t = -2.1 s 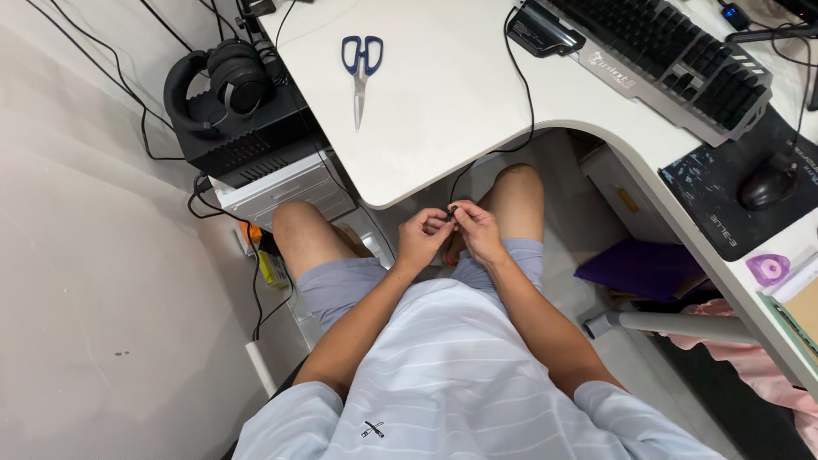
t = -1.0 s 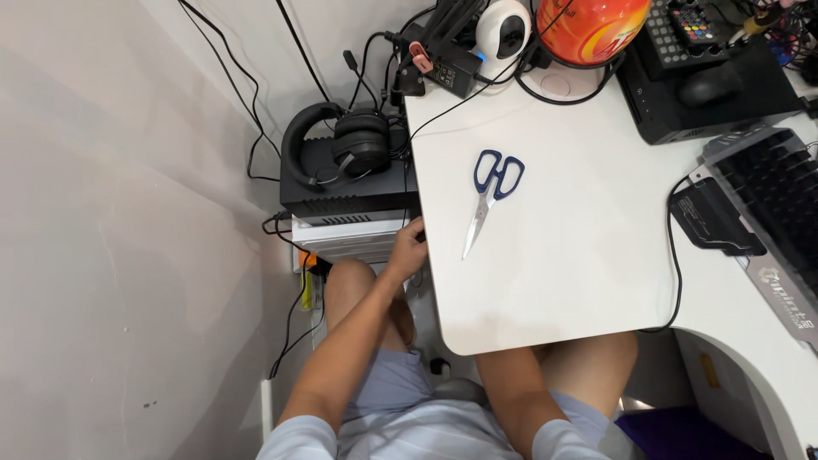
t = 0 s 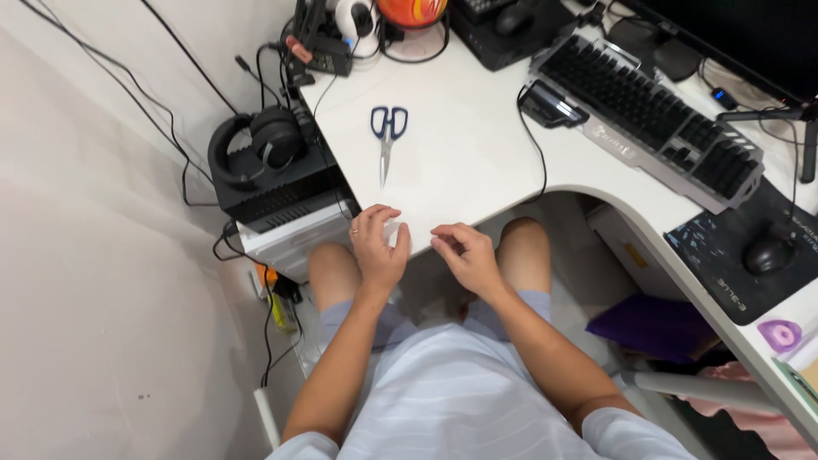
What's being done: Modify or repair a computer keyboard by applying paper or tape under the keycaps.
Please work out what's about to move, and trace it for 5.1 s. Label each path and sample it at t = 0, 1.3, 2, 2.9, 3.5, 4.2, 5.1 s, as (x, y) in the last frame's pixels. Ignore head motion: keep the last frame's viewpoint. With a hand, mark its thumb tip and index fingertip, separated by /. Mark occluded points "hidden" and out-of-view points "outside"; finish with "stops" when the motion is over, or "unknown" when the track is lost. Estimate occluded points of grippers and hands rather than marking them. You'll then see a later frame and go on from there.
blue-handled scissors: (386, 138) (409, 123) (456, 136) stops
left hand: (404, 226)/(396, 214) (389, 121)/(392, 101) (201, 180)/(191, 182) (197, 201)/(186, 202) (438, 167)/(431, 157) (520, 204)/(503, 164) (726, 185)/(736, 168)
right hand: (435, 241)/(434, 232) (411, 105)/(405, 92) (325, 189)/(338, 172) (334, 189)/(361, 156) (474, 152)/(460, 149) (618, 162)/(596, 158) (727, 220)/(709, 209)

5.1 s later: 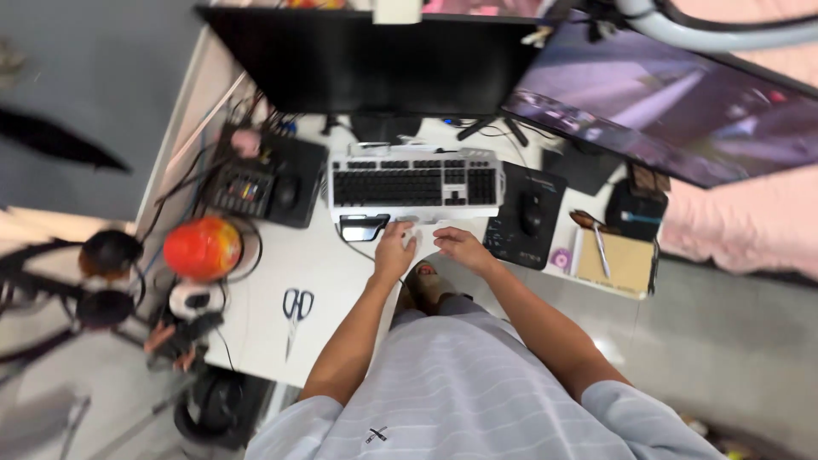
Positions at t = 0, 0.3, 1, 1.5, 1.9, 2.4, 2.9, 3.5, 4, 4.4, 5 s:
silver and black keyboard: (413, 187) (413, 187) (413, 187) (422, 149) (420, 120) (420, 120) (428, 125) (430, 135) (437, 149) (429, 167) (429, 167)
stack of white paper sheets: hidden hidden hidden (432, 101) (415, 92) (415, 90) (424, 78) (414, 79) (405, 86) (397, 86) (389, 91)
left hand: (415, 239)/(412, 225) (496, 235)/(499, 223) (527, 191)/(528, 180) (399, 158)/(394, 146) (395, 172)/(390, 160) (392, 148)/(389, 140) (387, 98)/(387, 89) (389, 94)/(386, 88) (392, 109)/(393, 102) (391, 116)/(392, 108) (394, 108)/(386, 104)
right hand: (440, 241)/(434, 235) (539, 238)/(537, 231) (570, 184)/(570, 172) (446, 113)/(440, 100) (423, 101)/(419, 93) (426, 98)/(422, 88) (437, 89)/(434, 79) (442, 71)/(442, 69) (403, 103)/(400, 84) (394, 72)/(395, 74) (410, 105)/(402, 90)

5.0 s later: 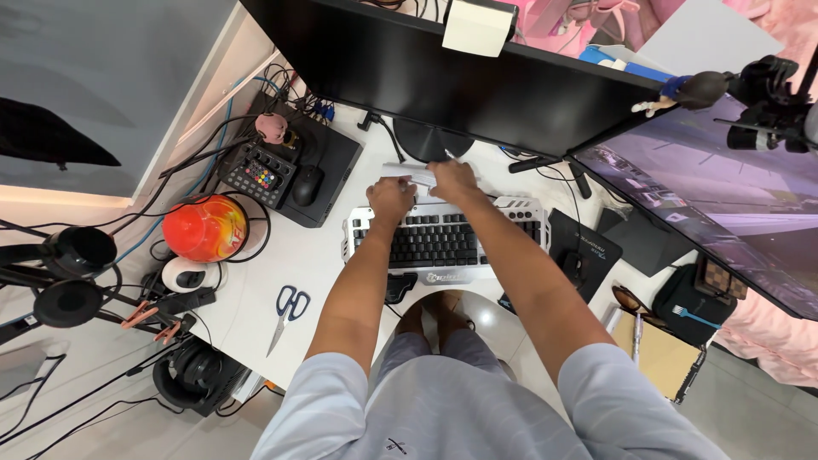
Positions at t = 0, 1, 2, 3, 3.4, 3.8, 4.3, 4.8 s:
stack of white paper sheets: (412, 175) (369, 177) (311, 368) (271, 425) stops
printed white paper sheet: hidden (420, 202) (420, 202) (406, 229) (436, 207) (345, 224) (295, 357) (277, 388)
left hand: (414, 189)/(406, 181) (375, 175)/(373, 170) (315, 376)/(312, 366) (359, 330)/(328, 319) (372, 320)/(333, 300) (352, 317)/(313, 304) (318, 358)/(307, 346) (253, 416)/(272, 390)
right hand: (431, 195)/(427, 173) (416, 170)/(398, 158) (341, 316)/(329, 300) (405, 230)/(397, 209) (409, 218)/(406, 210) (357, 194)/(361, 189) (284, 322)/(284, 313) (307, 373)/(288, 379)

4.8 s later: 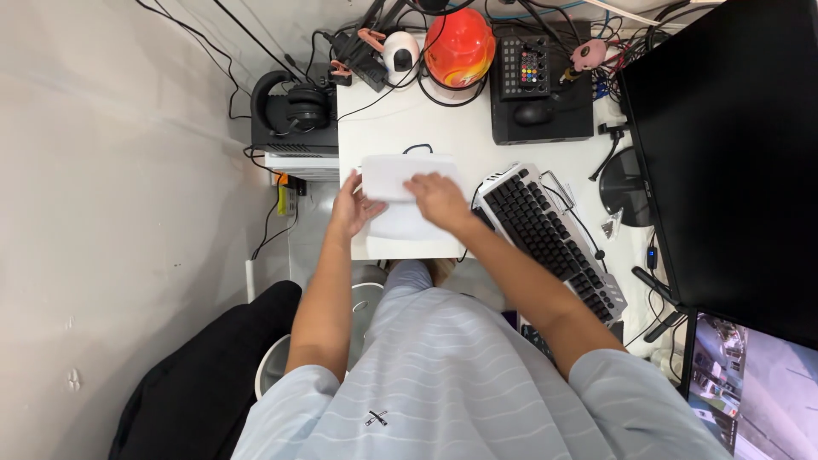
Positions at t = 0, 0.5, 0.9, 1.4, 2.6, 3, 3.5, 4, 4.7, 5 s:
blue-handled scissors: (418, 149) (418, 149) (418, 149) (418, 149) (418, 149) (418, 149) (418, 149) (413, 164) (468, 196) (519, 233)
stack of white paper sheets: (403, 222) (403, 222) (403, 222) (403, 222) (414, 191) (399, 193) (400, 199) (388, 224) (399, 195) (422, 180)
left hand: (347, 170)/(366, 173) (416, 183)/(408, 163) (498, 228)/(508, 176) (516, 213)/(551, 170) (391, 185)/(389, 178) (373, 197)/(346, 183) (379, 208)/(375, 201) (363, 234)/(361, 221) (378, 201)/(370, 192) (414, 181)/(389, 152)
right hand: (420, 195)/(406, 183) (522, 181)/(528, 170) (577, 207)/(590, 195) (570, 204)/(580, 199) (455, 191)/(455, 179) (430, 212)/(438, 189) (431, 206)/(440, 188) (437, 169)/(428, 156) (468, 219)/(479, 209) (511, 255)/(518, 250)

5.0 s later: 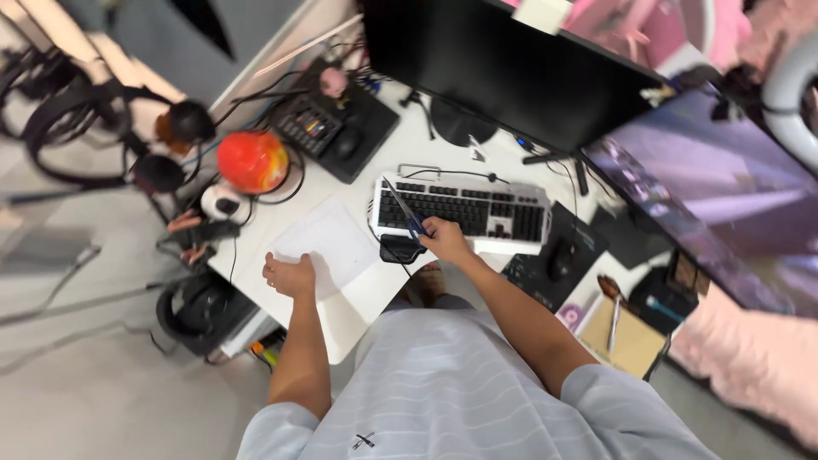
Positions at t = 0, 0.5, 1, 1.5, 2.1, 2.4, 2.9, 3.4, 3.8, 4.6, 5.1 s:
blue-handled scissors: (412, 217) (569, 274) (606, 294) (607, 259) stops
silver and black keyboard: (460, 213) (491, 223) (491, 229) (488, 218) (488, 205) (451, 206) stops
small white packet: (477, 151) (477, 151) (477, 151) (477, 151) (477, 151) (490, 152) (439, 148) (356, 194) stops
left hand: (310, 257)/(272, 256) (514, 231)/(520, 208) (564, 275)/(580, 259) (524, 240)/(532, 223) (425, 210)/(423, 191) (403, 210)/(398, 192) (332, 260)/(313, 247) (313, 262)/(285, 272) (309, 273)/(297, 274) (301, 278)/(269, 276) (300, 262)/(298, 257)
right hand: (420, 237)/(423, 228) (569, 290)/(580, 289) (611, 315)/(630, 309) (599, 274)/(612, 266) (513, 168)/(519, 158) (490, 157)/(504, 144) (434, 157)/(440, 154) (349, 193)/(351, 189) (353, 196)/(353, 191) (340, 224)/(339, 202) (343, 268)/(299, 255)

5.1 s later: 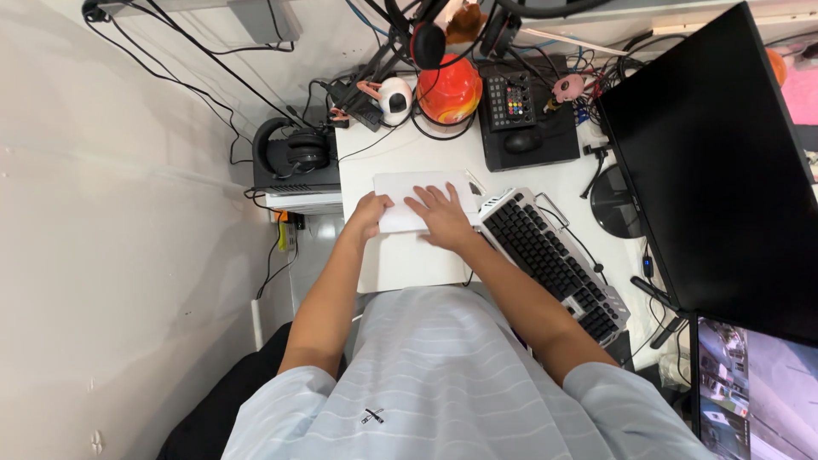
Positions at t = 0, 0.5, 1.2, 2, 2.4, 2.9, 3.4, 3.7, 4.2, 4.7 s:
stack of white paper sheets: (422, 202) (410, 191) (338, 222) (378, 174) (393, 192) (386, 184) (448, 183) (501, 184) (556, 230) (539, 230)
small white strip: hidden hidden hidden (418, 221) (418, 221) (418, 221) (418, 221) (418, 221) (418, 221) (419, 203)
left hand: (391, 201)/(390, 196) (384, 195)/(382, 172) (305, 233)/(303, 223) (349, 192)/(345, 182) (362, 205)/(358, 198) (361, 198)/(358, 191) (398, 210)/(411, 185) (464, 228)/(488, 206) (531, 277)/(553, 254) (417, 215)/(417, 193)
right hand: (424, 236)/(406, 198) (421, 174)/(409, 167) (404, 232)/(397, 227) (403, 175)/(408, 167) (417, 187)/(421, 184) (460, 195)/(464, 178) (454, 198)/(457, 195) (486, 212)/(485, 202) (560, 254)/(560, 249) (546, 243)/(547, 237)

